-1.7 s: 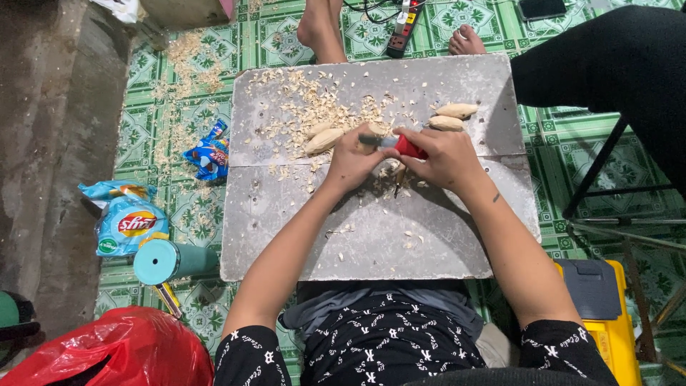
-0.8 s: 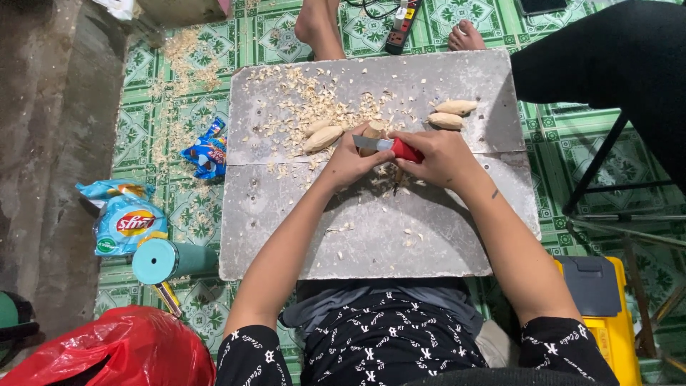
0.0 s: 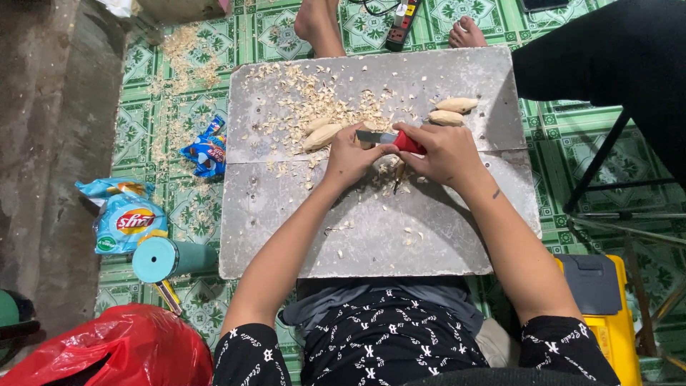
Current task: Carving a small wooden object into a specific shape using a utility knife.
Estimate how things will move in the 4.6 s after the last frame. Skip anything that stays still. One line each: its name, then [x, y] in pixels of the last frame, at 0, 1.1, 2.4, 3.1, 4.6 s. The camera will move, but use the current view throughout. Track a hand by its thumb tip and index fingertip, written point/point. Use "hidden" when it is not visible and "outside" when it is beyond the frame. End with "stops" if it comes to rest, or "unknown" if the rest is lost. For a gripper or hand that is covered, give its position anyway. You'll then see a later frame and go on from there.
left hand: [398, 148]/[370, 153] [398, 147]/[378, 143] [399, 154]/[378, 147] [396, 135]/[368, 145] [392, 145]/[379, 143]

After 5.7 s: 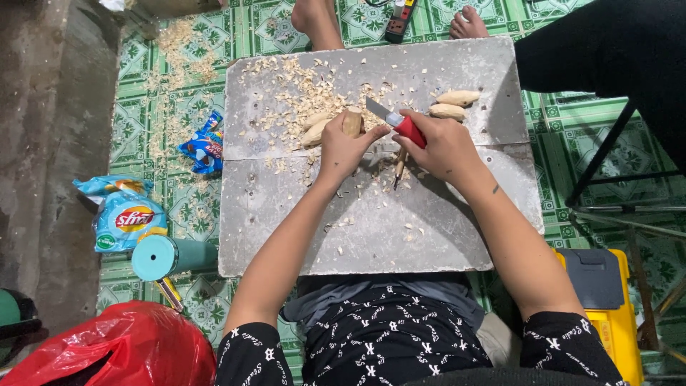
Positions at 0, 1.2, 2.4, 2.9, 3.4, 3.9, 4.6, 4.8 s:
red-handled utility knife: [400, 122] [392, 131] [393, 140] [394, 141] [396, 141] [401, 129] [401, 130] [396, 137]
small carved wooden piece: [352, 125] [362, 132] [374, 137] [372, 136] [370, 134] [362, 130] [368, 133] [371, 134]
left hand: [390, 131]/[362, 135] [397, 144]/[371, 141] [406, 152]/[380, 145] [401, 152]/[384, 139] [402, 147]/[380, 149] [398, 137]/[370, 142] [389, 140]/[375, 133] [398, 144]/[384, 135]
right hand: [404, 139]/[401, 113] [397, 144]/[394, 115] [405, 157]/[389, 111] [403, 157]/[389, 109] [402, 156]/[385, 111] [403, 146]/[394, 108] [404, 146]/[400, 112] [400, 154]/[396, 124]

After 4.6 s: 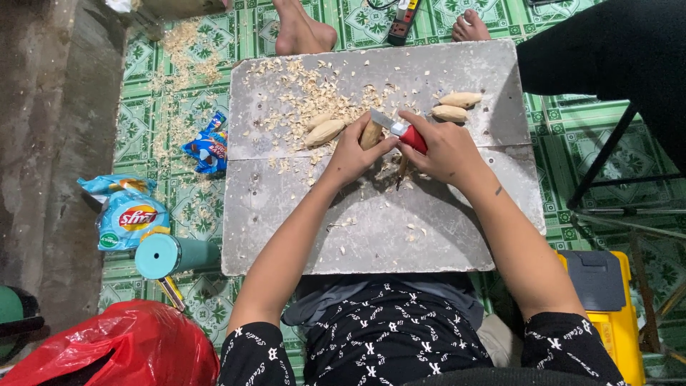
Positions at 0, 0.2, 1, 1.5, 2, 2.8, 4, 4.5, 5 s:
red-handled utility knife: [403, 131] [399, 138] [399, 134] [398, 134] [397, 129] [398, 127] [413, 117] [414, 130] [411, 132]
small carved wooden piece: [371, 134] [374, 134] [373, 134] [368, 134] [364, 129] [365, 124] [371, 133] [385, 138] [385, 142]
left hand: [391, 141]/[378, 134] [400, 145]/[386, 136] [400, 142]/[384, 140] [399, 146]/[375, 146] [400, 138]/[373, 139] [402, 136]/[376, 133] [398, 137]/[383, 140] [406, 150]/[396, 136] [399, 150]/[397, 135]
right hand: [406, 147]/[403, 113] [402, 155]/[398, 125] [405, 153]/[400, 125] [405, 150]/[400, 122] [404, 146]/[403, 117] [402, 147]/[406, 119] [407, 131]/[416, 116] [402, 137]/[408, 123] [405, 141]/[405, 128]

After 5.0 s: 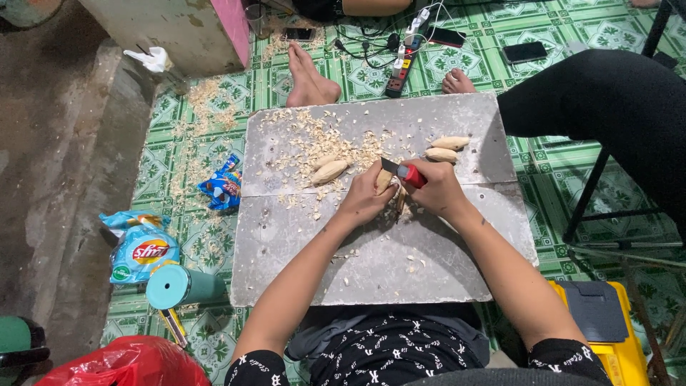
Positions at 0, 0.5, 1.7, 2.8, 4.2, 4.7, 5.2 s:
red-handled utility knife: [405, 172] [397, 173] [403, 161] [395, 170] [408, 156] [399, 166] [398, 170]
small carved wooden piece: [383, 180] [374, 176] [357, 163] [368, 170] [375, 164] stops
left hand: [395, 188]/[393, 175] [389, 184]/[382, 174] [382, 161]/[365, 169] [396, 176]/[375, 178] [392, 173]/[383, 161] [390, 177]/[382, 168] [393, 176]/[386, 157]
right hand: [400, 180]/[400, 168] [398, 188]/[398, 167] [401, 172]/[407, 155] [401, 185]/[400, 163] [405, 171]/[409, 151] [401, 173]/[392, 159] [400, 177]/[394, 167]

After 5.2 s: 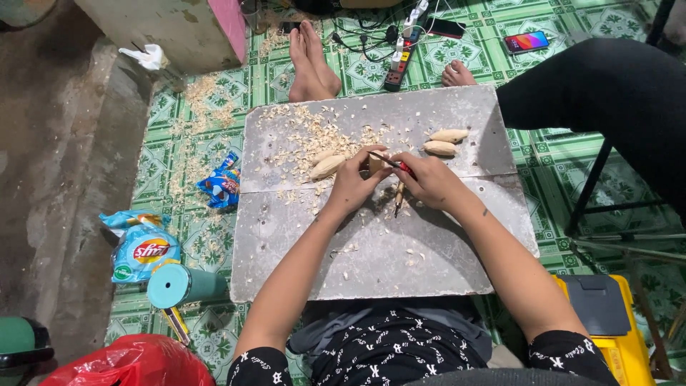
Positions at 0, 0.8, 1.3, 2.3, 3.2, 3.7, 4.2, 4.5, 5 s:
red-handled utility knife: [397, 165] [400, 165] [401, 164] [404, 169] [413, 163] [412, 162] [411, 163] [416, 163] [420, 151]
small carved wooden piece: [376, 163] [372, 158] [379, 165] [366, 155] [379, 168] [380, 171] [381, 175] stops
left hand: [392, 171]/[384, 152] [384, 167]/[380, 148] [389, 176]/[384, 157] [367, 146]/[359, 133] [385, 181]/[375, 164] [391, 186]/[386, 161] [391, 191]/[390, 161] [394, 189]/[389, 143] [338, 158]/[350, 126]
right hand: [399, 172]/[393, 162] [400, 171]/[394, 160] [400, 171]/[395, 159] [390, 180]/[389, 163] [397, 164]/[397, 156] [398, 163]/[396, 156] [405, 158]/[393, 156] [404, 156]/[394, 153] [405, 157]/[407, 143]

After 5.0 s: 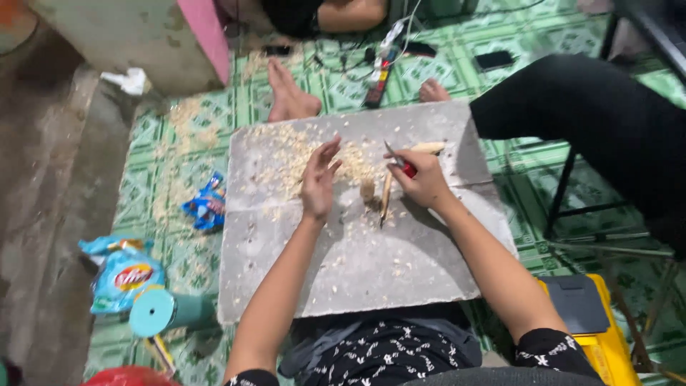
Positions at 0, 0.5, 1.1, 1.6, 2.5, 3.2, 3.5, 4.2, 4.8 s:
red-handled utility knife: [402, 163] [409, 153] [407, 160] [405, 166] [402, 177] [402, 177] [406, 166] [381, 186] [381, 184]
small carved wooden piece: [368, 190] [368, 190] [368, 190] [368, 190] [368, 181] [359, 176] [354, 177] [361, 180] [357, 184]
left hand: [324, 172]/[334, 141] [333, 175]/[329, 189] [312, 160]/[331, 183] [335, 169]/[350, 154] [378, 190]/[373, 177] [368, 180]/[365, 170] [363, 179]/[363, 172] [378, 192]/[368, 188] [381, 188]/[366, 193]
right hand: [388, 169]/[389, 156] [396, 159]/[396, 148] [400, 165]/[400, 155] [401, 173]/[404, 160] [402, 164]/[412, 179] [405, 183]/[413, 178] [406, 177]/[409, 163] [383, 194]/[377, 170] [383, 192]/[376, 169]

